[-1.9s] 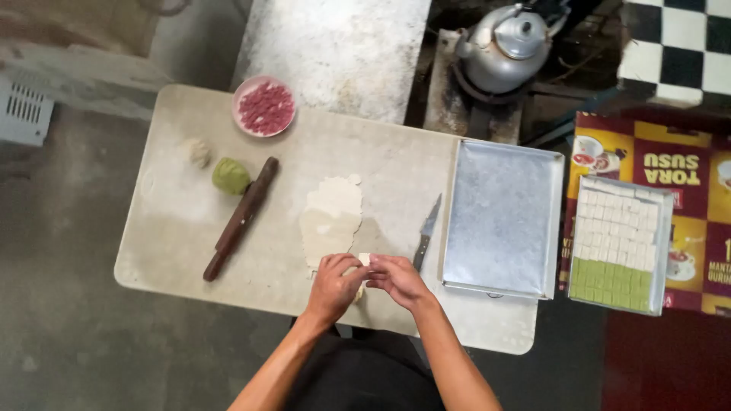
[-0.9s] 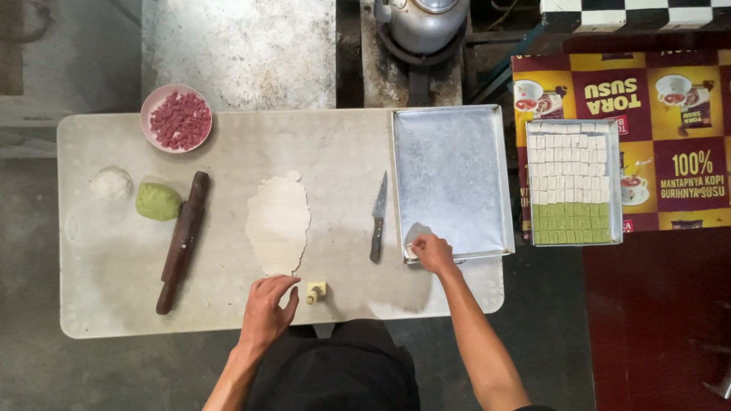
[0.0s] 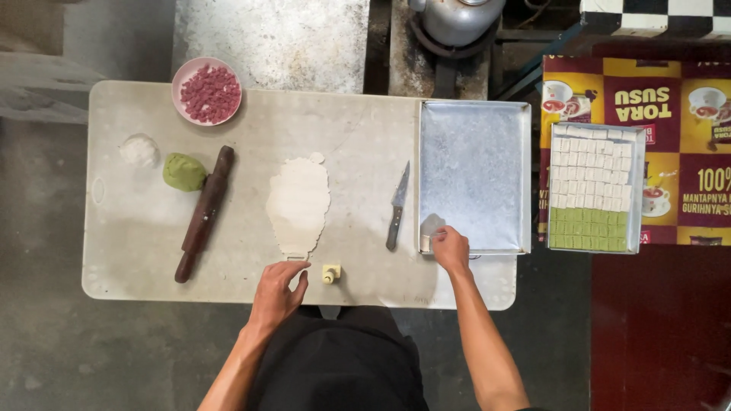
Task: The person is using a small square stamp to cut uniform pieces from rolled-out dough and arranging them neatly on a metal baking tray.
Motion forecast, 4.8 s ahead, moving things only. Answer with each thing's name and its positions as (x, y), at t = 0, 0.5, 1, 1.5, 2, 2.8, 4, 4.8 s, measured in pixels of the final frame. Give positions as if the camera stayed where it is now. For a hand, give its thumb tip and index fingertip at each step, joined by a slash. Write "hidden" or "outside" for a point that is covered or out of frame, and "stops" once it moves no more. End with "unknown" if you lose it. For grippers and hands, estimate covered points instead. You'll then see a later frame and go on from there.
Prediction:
yellow square dough stamp with dark handle: (330, 274) (330, 274) (310, 264) (282, 251) (281, 250) (276, 254) (292, 244) (293, 240)
left hand: (305, 275)/(307, 263) (260, 274)/(260, 263) (237, 270)/(240, 260) (220, 260)/(226, 252) (219, 261)/(224, 252) (283, 252)/(288, 243) (306, 241)/(307, 237) (309, 241)/(296, 244)
right hand: (434, 239)/(437, 232) (322, 289)/(339, 259) (321, 260)/(334, 252) (298, 251)/(308, 243) (298, 250)/(304, 242) (306, 246)/(307, 241) (308, 239)/(309, 237) (317, 215)/(319, 239)

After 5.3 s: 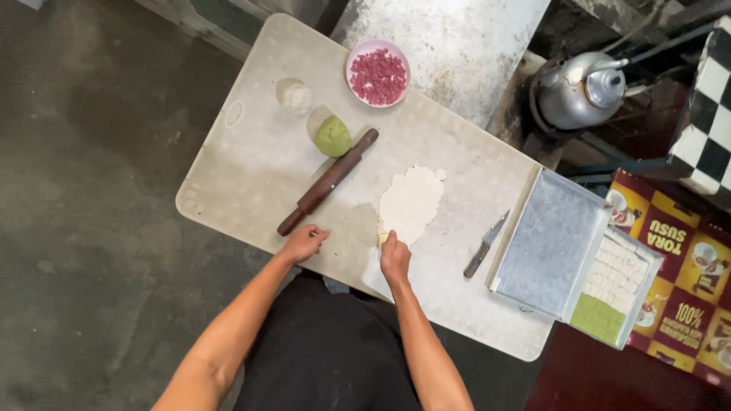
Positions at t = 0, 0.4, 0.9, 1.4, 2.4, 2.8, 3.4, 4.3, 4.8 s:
yellow square dough stamp with dark handle: (384, 240) (395, 254) (404, 267) (412, 265) (423, 272) (439, 296) (427, 282) (443, 277) (443, 277)
small cut white dough piece: hidden hidden hidden hidden (400, 251) (406, 236) (445, 265) (539, 301) (504, 281)
left hand: (328, 230)/(324, 238) (323, 258)/(320, 263) (381, 245)/(381, 246) (390, 243)/(390, 241) (401, 240)/(402, 245) (406, 240)/(405, 236) (425, 270)/(428, 259) (508, 305)/(519, 269) (477, 283)/(472, 265)
right hand: (392, 230)/(384, 253) (416, 259)/(406, 275) (448, 274)/(435, 297) (460, 279)/(445, 305) (489, 287)/(457, 308) (467, 293)/(456, 318) (433, 261)/(423, 274) (511, 300)/(512, 290) (491, 279)/(489, 273)

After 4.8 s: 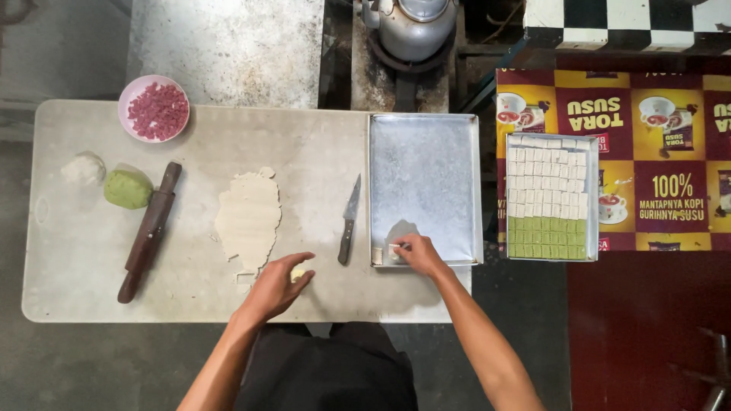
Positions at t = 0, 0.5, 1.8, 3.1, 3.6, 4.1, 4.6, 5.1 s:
yellow square dough stamp with dark handle: (298, 273) (298, 273) (297, 282) (233, 264) (230, 266) (233, 260) stops
left hand: (314, 274)/(313, 255) (285, 274)/(282, 259) (151, 285)/(159, 272) (160, 279)/(171, 267) (232, 269)/(241, 260) (186, 270)/(195, 263) (191, 270)/(200, 264) (196, 269)/(204, 264)
right hand: (396, 248)/(395, 242) (392, 249)/(389, 243) (299, 294)/(318, 275) (258, 251)/(271, 244) (265, 280)/(269, 256) (259, 265)/(263, 250) stops

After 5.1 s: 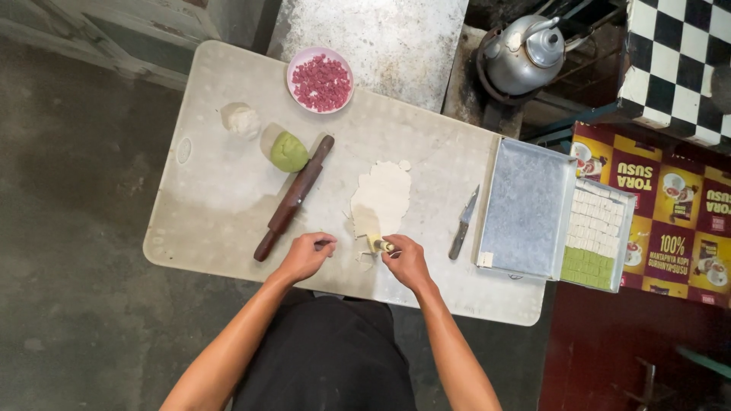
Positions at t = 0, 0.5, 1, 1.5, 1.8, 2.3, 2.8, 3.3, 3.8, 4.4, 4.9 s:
yellow square dough stamp with dark handle: (382, 244) (387, 245) (386, 247) (385, 244) (385, 244) (387, 253) (377, 243) (377, 246) (378, 246) (397, 271) (417, 286)
left hand: (333, 246)/(334, 242) (381, 244)/(382, 239) (381, 244)/(382, 241) (382, 243)/(381, 240) (380, 241)/(380, 239) (373, 246)/(370, 242) (308, 249)/(311, 247) (307, 253)/(310, 251) (312, 255)/(314, 252) (377, 274)/(370, 247) (402, 289)/(401, 267)
right hand: (385, 252)/(385, 238) (396, 244)/(391, 238) (390, 244)/(385, 241) (390, 242)/(386, 239) (390, 246)/(385, 243) (394, 246)/(384, 239) (377, 246)/(382, 245) (382, 249)/(380, 246) (382, 254)/(381, 250) (410, 278)/(415, 279) (445, 285)/(451, 302)

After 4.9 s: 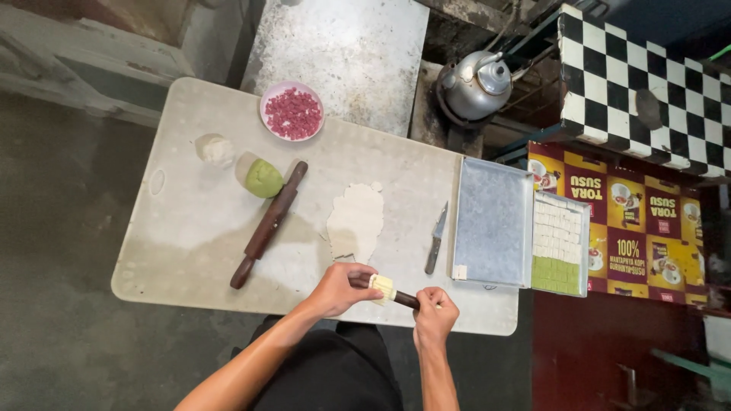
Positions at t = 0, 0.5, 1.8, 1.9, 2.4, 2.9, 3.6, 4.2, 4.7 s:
yellow square dough stamp with dark handle: (394, 293) (420, 292) (443, 303) (443, 303) (443, 303) (443, 303) (443, 303) (443, 303) (423, 292)
small cut white dough piece: (372, 284) (397, 287) (465, 310) (474, 313) (484, 306) (455, 268) (449, 271) (468, 275) (468, 275)
left hand: (380, 294)/(377, 275) (400, 292)/(402, 279) (467, 315)/(454, 287) (477, 318)/(463, 288) (494, 321)/(476, 275) (418, 312)/(406, 293) (409, 314)/(396, 299) (393, 319)/(381, 304) (373, 309)/(363, 296)
right hand: (421, 290)/(428, 306) (445, 286)/(457, 298) (474, 308)/(468, 292) (480, 315)/(479, 291) (480, 311)/(477, 303) (455, 267)/(455, 261) (452, 274)/(450, 264) (449, 280)/(441, 272) (429, 298)/(427, 299)

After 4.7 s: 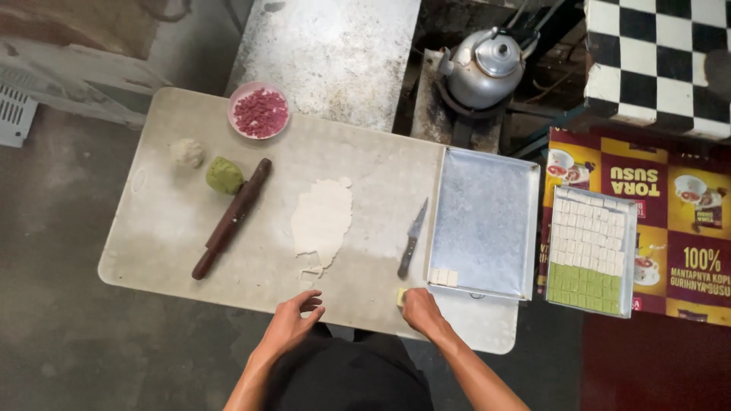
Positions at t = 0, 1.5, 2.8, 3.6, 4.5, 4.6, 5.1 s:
yellow square dough stamp with dark handle: (402, 297) (334, 265) (339, 263) (332, 255) (342, 265) (346, 266) (374, 290)
left hand: (321, 308)/(318, 293) (281, 277)/(285, 267) (336, 262)/(335, 263) (276, 295)/(275, 294) (265, 295)/(267, 294) (270, 292)/(272, 291) (327, 283)/(325, 278)
right hand: (409, 304)/(410, 306) (352, 251)/(353, 242) (345, 263)/(344, 259) (337, 241)/(339, 263) (361, 254)/(353, 276) (373, 255)/(366, 278) (385, 281)/(379, 297)

